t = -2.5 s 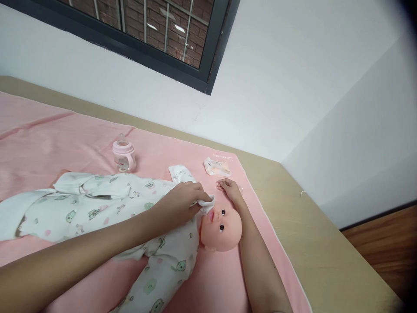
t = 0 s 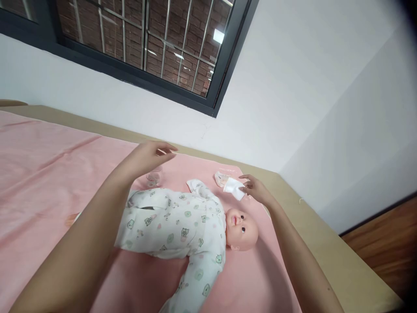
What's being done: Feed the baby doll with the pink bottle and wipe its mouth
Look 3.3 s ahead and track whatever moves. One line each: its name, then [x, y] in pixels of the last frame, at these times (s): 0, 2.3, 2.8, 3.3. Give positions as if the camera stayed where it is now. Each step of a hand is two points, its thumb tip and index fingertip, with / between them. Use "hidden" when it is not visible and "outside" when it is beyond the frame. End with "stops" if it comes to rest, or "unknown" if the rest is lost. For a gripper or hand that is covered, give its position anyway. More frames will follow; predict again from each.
white wipe: [235, 188] [224, 176] [224, 176] hidden
pink baby bottle: [153, 177] [154, 173] [175, 155] [222, 187]
clear bottle cap: hidden hidden [267, 181] [259, 175]
left hand: [177, 156]/[177, 154] [156, 177]/[155, 167] [178, 162]/[178, 146] [222, 200]/[224, 166]

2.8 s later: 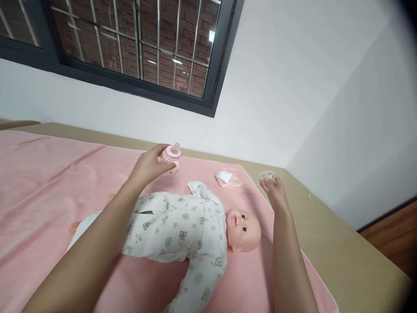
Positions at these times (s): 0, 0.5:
pink baby bottle: [170, 158] [215, 187]
clear bottle cap: [267, 178] [245, 172]
left hand: [173, 165]/[172, 149] [217, 201]/[217, 166]
right hand: [266, 178]/[269, 174] [239, 185]/[250, 157]

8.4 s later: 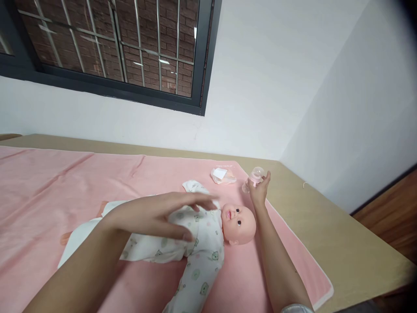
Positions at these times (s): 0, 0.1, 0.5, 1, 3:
pink baby bottle: [253, 182] [251, 180] [238, 171] [203, 185] [156, 179]
clear bottle cap: [258, 174] [257, 172] [249, 158] [216, 175] [249, 192]
left hand: [192, 236]/[219, 197] [197, 210]/[210, 169] [204, 189]/[203, 161] [206, 195]/[211, 171] [160, 182]/[153, 174]

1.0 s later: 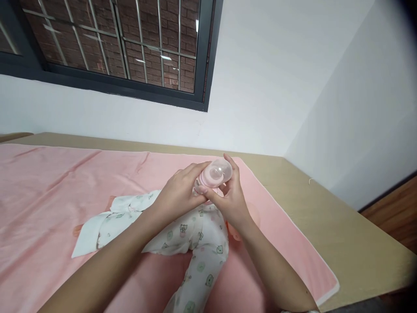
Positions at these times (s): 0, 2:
pink baby bottle: [207, 180] [160, 176]
clear bottle cap: [220, 170] [252, 188]
left hand: [210, 191]/[214, 167] [165, 178]/[157, 170]
right hand: [205, 187]/[225, 155] [253, 183]/[258, 183]

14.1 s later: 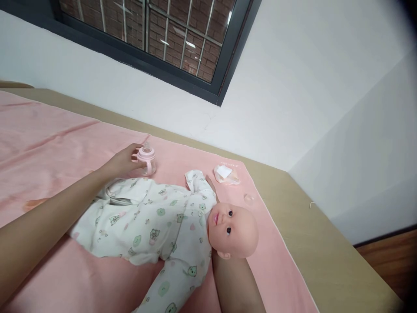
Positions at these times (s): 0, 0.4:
right hand: [205, 238]/[214, 232] [200, 242]/[201, 233]

